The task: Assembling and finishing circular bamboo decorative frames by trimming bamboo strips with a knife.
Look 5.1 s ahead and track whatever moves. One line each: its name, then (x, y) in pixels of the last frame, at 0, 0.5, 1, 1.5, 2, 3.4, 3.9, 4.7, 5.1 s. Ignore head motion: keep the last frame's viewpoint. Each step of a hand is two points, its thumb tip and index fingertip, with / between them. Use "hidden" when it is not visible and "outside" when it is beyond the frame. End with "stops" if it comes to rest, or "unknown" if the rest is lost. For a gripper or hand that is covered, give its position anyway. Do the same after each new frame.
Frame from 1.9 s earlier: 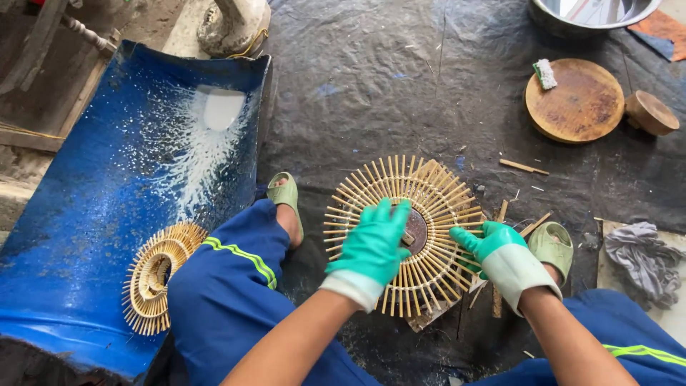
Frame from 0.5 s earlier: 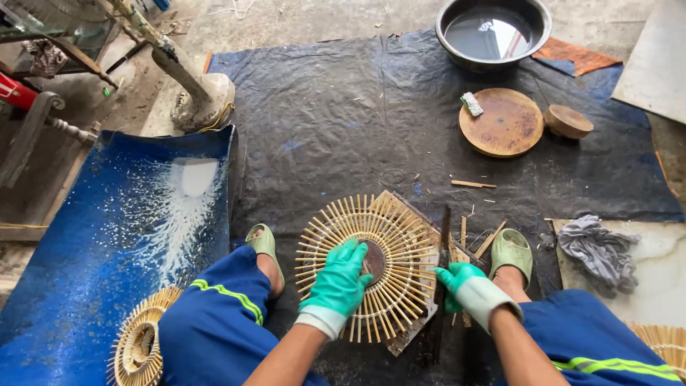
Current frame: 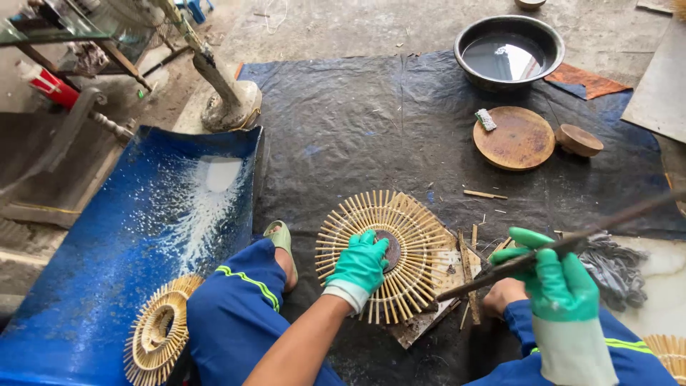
round spoked bamboo frame with dark center disc: (379, 255) (365, 224) (354, 232) (368, 262) (370, 282) (367, 279) (369, 283) (370, 271) (368, 279)
long dark knife: (557, 247) (563, 243) (475, 227) (444, 247) hidden hidden (424, 271) stops
left hand: (383, 264)/(385, 243) (373, 230)/(370, 215) (322, 206)/(331, 205) (312, 246)/(314, 245) (306, 282)/(295, 280) (363, 234)/(352, 231) (365, 271)/(351, 232) (356, 271)/(335, 231) (363, 279)/(349, 233)
right hand: (540, 265)/(521, 252) (543, 246)/(527, 247) (463, 214)/(441, 220) (430, 246)/(430, 250) (458, 257)/(458, 264) (383, 222)/(399, 234) (389, 242)/(411, 255) (393, 231)/(412, 239) (382, 235)/(405, 242)

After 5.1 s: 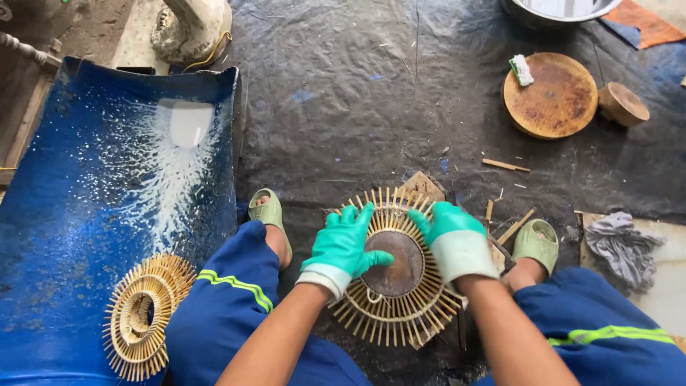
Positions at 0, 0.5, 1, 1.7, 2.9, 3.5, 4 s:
left hand: (387, 264)/(369, 205) (368, 238)/(356, 203) (389, 264)/(370, 205) (388, 264)/(361, 204) (376, 266)/(346, 214) (372, 260)/(333, 214) (361, 249)/(321, 215)
right hand: (412, 214)/(437, 220) (476, 180)/(490, 200) (429, 217)/(450, 224) (426, 212)/(448, 228) (462, 238)/(471, 255) (458, 250)/(471, 267) (467, 263)/(454, 245)

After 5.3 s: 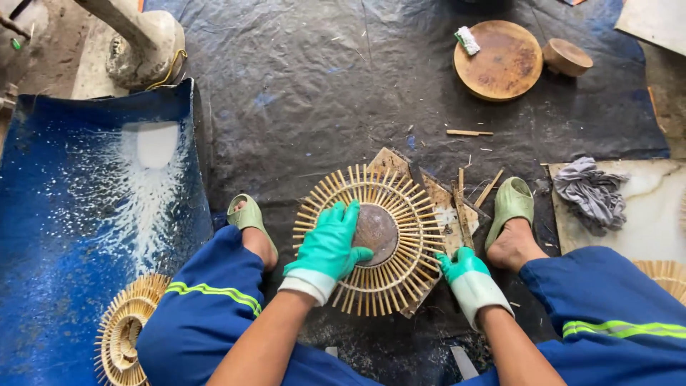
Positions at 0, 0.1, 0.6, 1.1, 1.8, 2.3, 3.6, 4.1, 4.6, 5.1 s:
long dark knife: (438, 238) (442, 235) (606, 248) (501, 305) (469, 314) (508, 299) (474, 248) (481, 230) (475, 235) (468, 230)
long flat bamboo strip: (463, 223) (463, 223) (463, 223) (463, 223) (463, 223) (463, 223) (423, 242) (478, 247) (474, 249) (473, 244)
left hand: (369, 258)/(353, 203) (373, 256)/(352, 203) (380, 255)/(347, 204) (386, 248)/(342, 197) (386, 251)/(352, 196) (386, 253)/(358, 194) (393, 220)/(399, 206) (390, 253)/(368, 201) (382, 257)/(378, 209) (389, 257)/(382, 206)
right hand: (442, 259)/(459, 261) (447, 253)/(454, 248) (558, 268)/(524, 260) (526, 312)/(491, 290) (474, 306)/(458, 293) (509, 271)/(492, 264) (460, 252)/(447, 243) (470, 242)/(485, 246) (462, 244)/(472, 253) (459, 243)/(470, 242)

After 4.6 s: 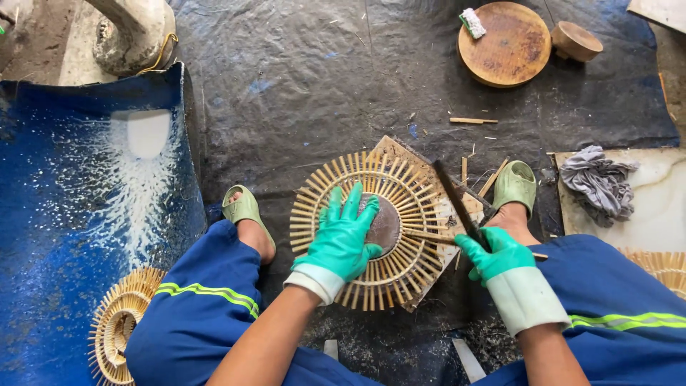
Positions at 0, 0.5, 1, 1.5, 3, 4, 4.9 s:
long dark knife: (475, 231) (468, 226) (495, 295) (465, 321) (475, 231) (552, 263) (479, 228)
long flat bamboo strip: (472, 244) (472, 240) (465, 278) (465, 330) (472, 240) (479, 248) (471, 246)
left hand: (378, 252)/(374, 203) (385, 253)/(379, 200) (393, 246)/(373, 198) (393, 249)/(373, 198) (388, 259)/(383, 204) (376, 256)/(394, 217) (379, 264)/(389, 209)
right hand: (460, 240)/(470, 249) (457, 238)/(468, 238) (492, 280)/(475, 276) (472, 328)/(439, 315) (457, 235)/(481, 238) (474, 249)/(468, 234) (449, 237)/(471, 243)

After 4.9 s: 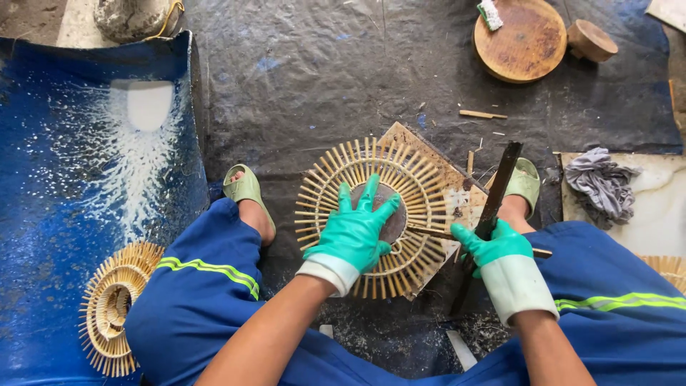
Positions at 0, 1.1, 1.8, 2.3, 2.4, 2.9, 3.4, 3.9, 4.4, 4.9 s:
round spoked bamboo frame with dark center disc: (375, 217) (374, 219) (375, 216) (374, 217) (374, 219) (382, 221) (395, 237) (488, 246) (508, 258) (377, 210)
long dark knife: (488, 222) (537, 203) (541, 223) (550, 222) (552, 229) (503, 214) (451, 225) (485, 223) (526, 221) (572, 219)
long flat bamboo strip: (477, 240) (491, 211) (467, 219) (475, 208) (477, 212) (483, 208) hidden hidden hidden (456, 244)
left hand: (385, 253)/(398, 198) (386, 251)/(397, 203) (386, 246)/(392, 194) (381, 247)/(394, 198) (382, 248)/(395, 199) (316, 201)/(298, 194) (305, 205)/(338, 211) (511, 283)/(504, 221) (509, 255)/(473, 226) (382, 207)/(375, 189)
right hand: (457, 229)/(478, 237) (498, 205)/(502, 214) (484, 214)/(482, 208) (504, 209)/(496, 203) (501, 206)/(504, 202) (493, 196)/(488, 205) (433, 217)/(432, 219) (492, 214)/(466, 209) (509, 280)/(474, 274) (539, 307)/(496, 305)

